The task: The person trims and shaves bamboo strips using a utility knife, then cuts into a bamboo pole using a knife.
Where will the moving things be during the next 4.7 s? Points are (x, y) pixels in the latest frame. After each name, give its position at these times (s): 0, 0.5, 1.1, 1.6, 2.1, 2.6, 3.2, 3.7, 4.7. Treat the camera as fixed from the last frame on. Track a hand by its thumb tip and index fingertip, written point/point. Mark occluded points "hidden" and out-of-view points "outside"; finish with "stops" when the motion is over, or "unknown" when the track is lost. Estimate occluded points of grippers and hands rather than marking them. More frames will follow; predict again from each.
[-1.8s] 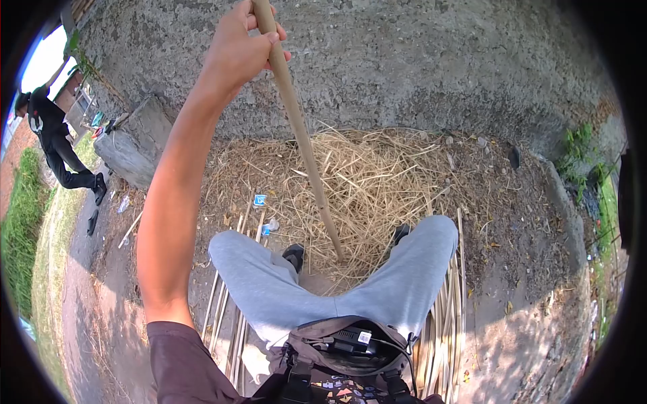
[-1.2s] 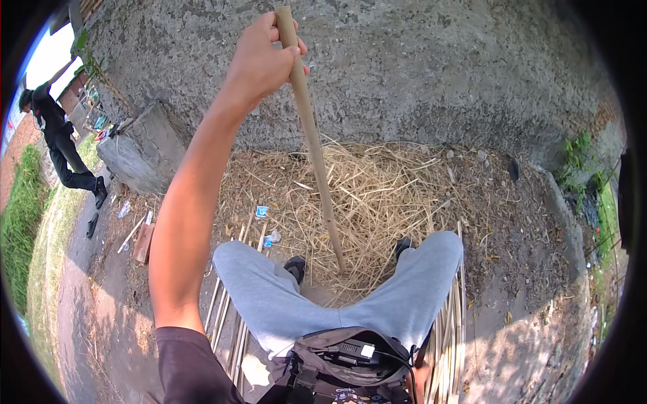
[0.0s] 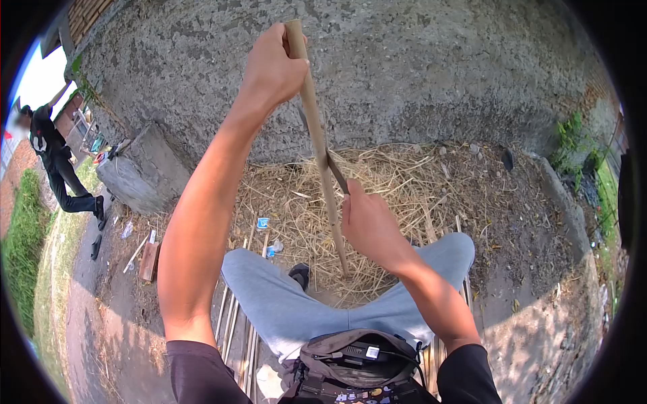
long bamboo pole: (320, 155) (319, 150) (321, 141) (315, 140) (308, 143) (305, 143) (301, 145) (296, 157) (288, 150)
long knife with wooden handle: (336, 172) (339, 211) (338, 199) (347, 196) (343, 222) (335, 170) (343, 228) (334, 244) (345, 265)
left hand: (302, 60)/(298, 44) (301, 61)/(297, 43) (306, 59)/(299, 46) (301, 63)/(297, 45) (285, 61)/(280, 49) (281, 63)/(277, 51) (275, 64)/(270, 53) (268, 67)/(264, 52) (259, 75)/(254, 57)
right hand: (350, 204)/(350, 199) (355, 229)/(356, 227) (355, 215)/(360, 217) (349, 228)/(352, 227) (349, 233)/(348, 240) (342, 199)/(340, 202) (342, 238)/(339, 248) (337, 249)/(343, 251) (348, 272)/(352, 272)

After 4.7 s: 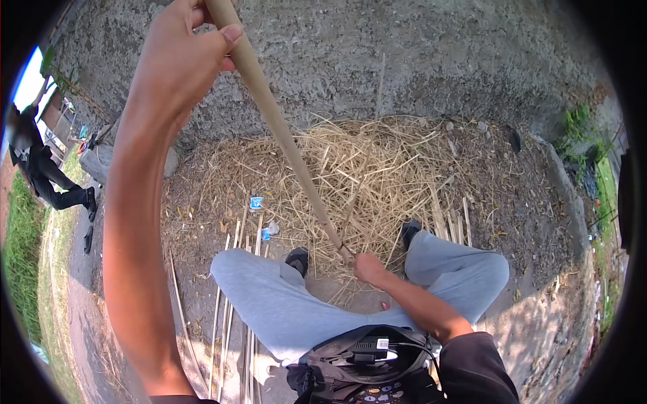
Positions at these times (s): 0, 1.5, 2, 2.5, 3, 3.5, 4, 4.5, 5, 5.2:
long bamboo pole: (286, 141) (288, 146) (290, 146) (274, 148) (292, 144) (287, 145) (289, 146) (310, 145) (277, 152) (280, 152)
long knife with wooden handle: (350, 257) (352, 258) (352, 256) (341, 240) (350, 257) (356, 261) (351, 259) (354, 258) (361, 270) (355, 268)
left hand: (237, 31)/(231, 6) (324, 127)/(305, 130) (312, 135)/(309, 164) (294, 135)/(286, 164) (309, 131)/(305, 156) (304, 135)/(299, 161) (305, 134)/(300, 158) (329, 146)/(319, 172) (308, 155)/(301, 183) (308, 153)/(302, 180)
right hand: (353, 265)/(358, 264) (350, 262)/(359, 268) (350, 256)/(357, 261) (340, 245)/(347, 254) (345, 261)/(349, 270) (365, 274)/(368, 272) (358, 271)/(362, 272) (349, 270)/(350, 274) (366, 284)/(370, 282) (351, 278)/(353, 285)

